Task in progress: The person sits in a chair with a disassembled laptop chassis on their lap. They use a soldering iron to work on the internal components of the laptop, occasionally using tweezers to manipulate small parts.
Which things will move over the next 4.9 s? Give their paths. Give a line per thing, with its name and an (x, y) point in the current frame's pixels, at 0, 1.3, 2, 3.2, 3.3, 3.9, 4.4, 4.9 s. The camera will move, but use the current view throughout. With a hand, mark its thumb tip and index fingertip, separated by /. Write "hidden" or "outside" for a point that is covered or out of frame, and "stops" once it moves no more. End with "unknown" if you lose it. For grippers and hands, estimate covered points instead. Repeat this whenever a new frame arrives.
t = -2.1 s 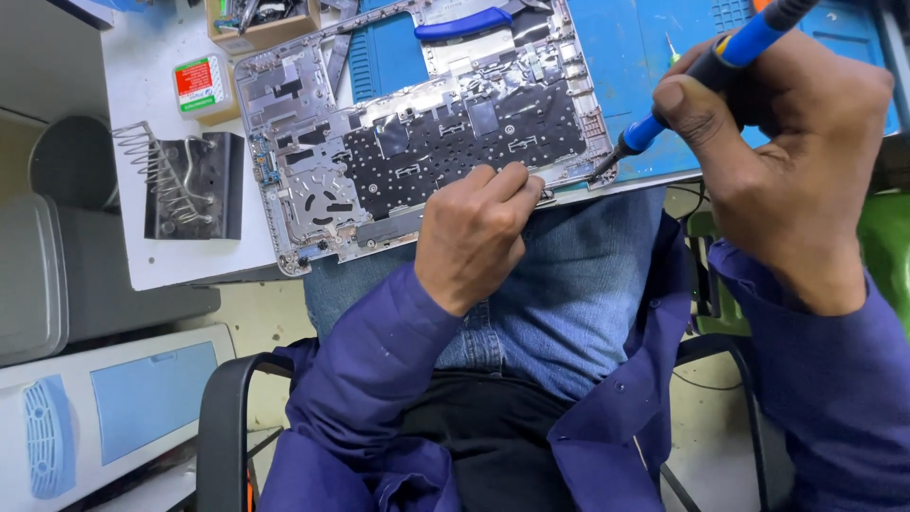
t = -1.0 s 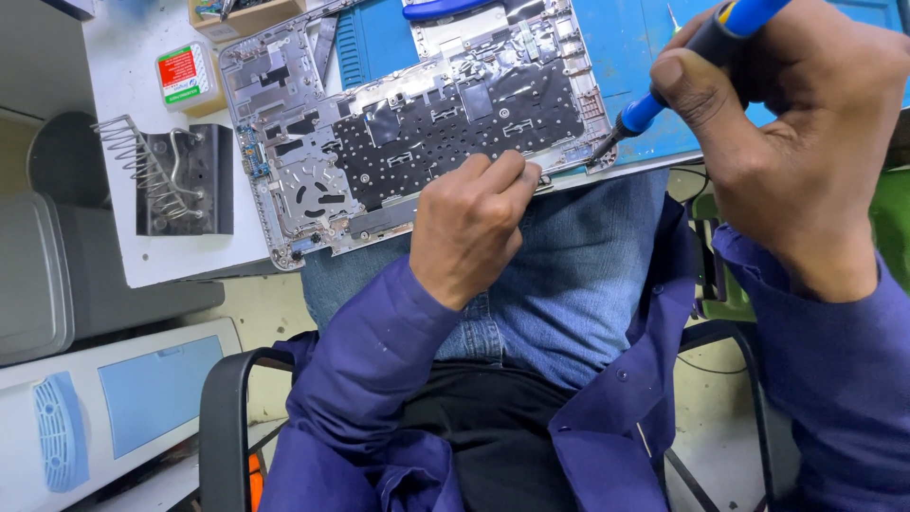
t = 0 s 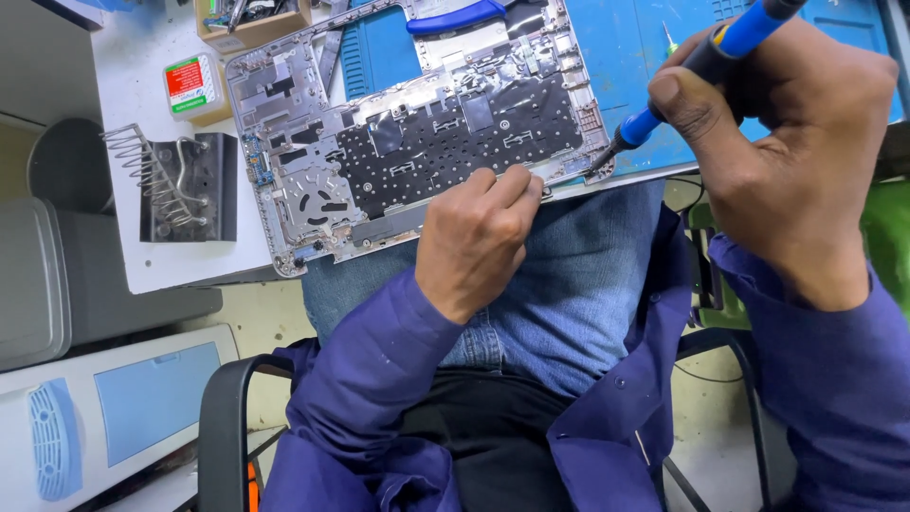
blue and black soldering iron: (705, 65) (739, 56) (721, 54) (708, 62) stops
right hand: (657, 64)/(672, 72) (703, 41)/(711, 65) (672, 49)/(687, 76) (666, 70)/(675, 75) (664, 70)/(672, 68) (665, 69)/(674, 73) (664, 68)/(671, 74) (666, 69)/(668, 85)

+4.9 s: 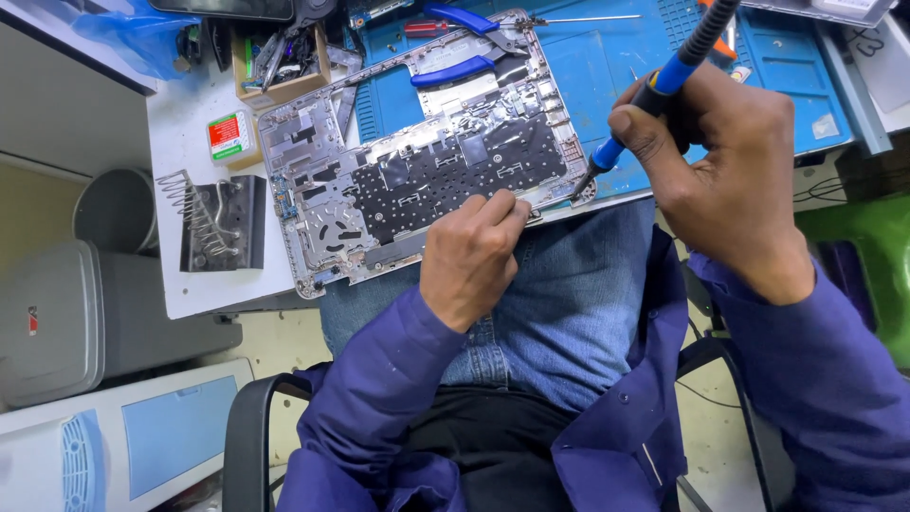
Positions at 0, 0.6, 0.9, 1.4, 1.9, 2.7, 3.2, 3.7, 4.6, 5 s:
blue and black soldering iron: (650, 101) (648, 101) (650, 100) (706, 60) (709, 62) (697, 68) (695, 69) (674, 85) stops
right hand: (618, 107)/(622, 119) (613, 109)/(623, 118) (618, 106)/(624, 116) (697, 30)/(698, 53) (700, 33)/(707, 63) (687, 39)/(701, 61) (679, 41)/(695, 63) (632, 88)/(650, 96) (626, 85)/(655, 103) (631, 86)/(653, 104)

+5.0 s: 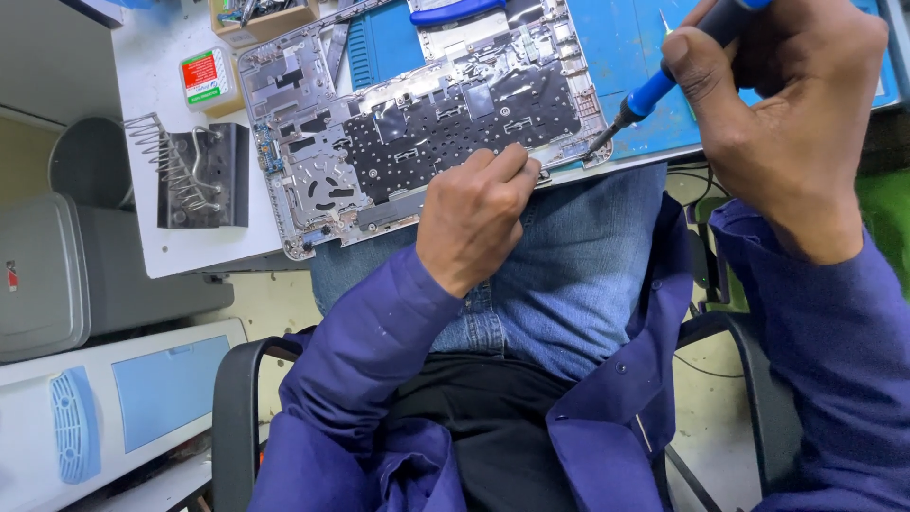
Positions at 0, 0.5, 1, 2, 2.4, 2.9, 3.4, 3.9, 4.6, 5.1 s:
left hand: (486, 180)/(514, 191) (485, 181)/(512, 196) (486, 183)/(513, 195) (485, 184)/(513, 195) (486, 185)/(515, 193) (485, 184)/(515, 195) (485, 187)/(514, 195) (488, 183)/(524, 170) (518, 175)/(517, 171) (517, 170)/(513, 167)

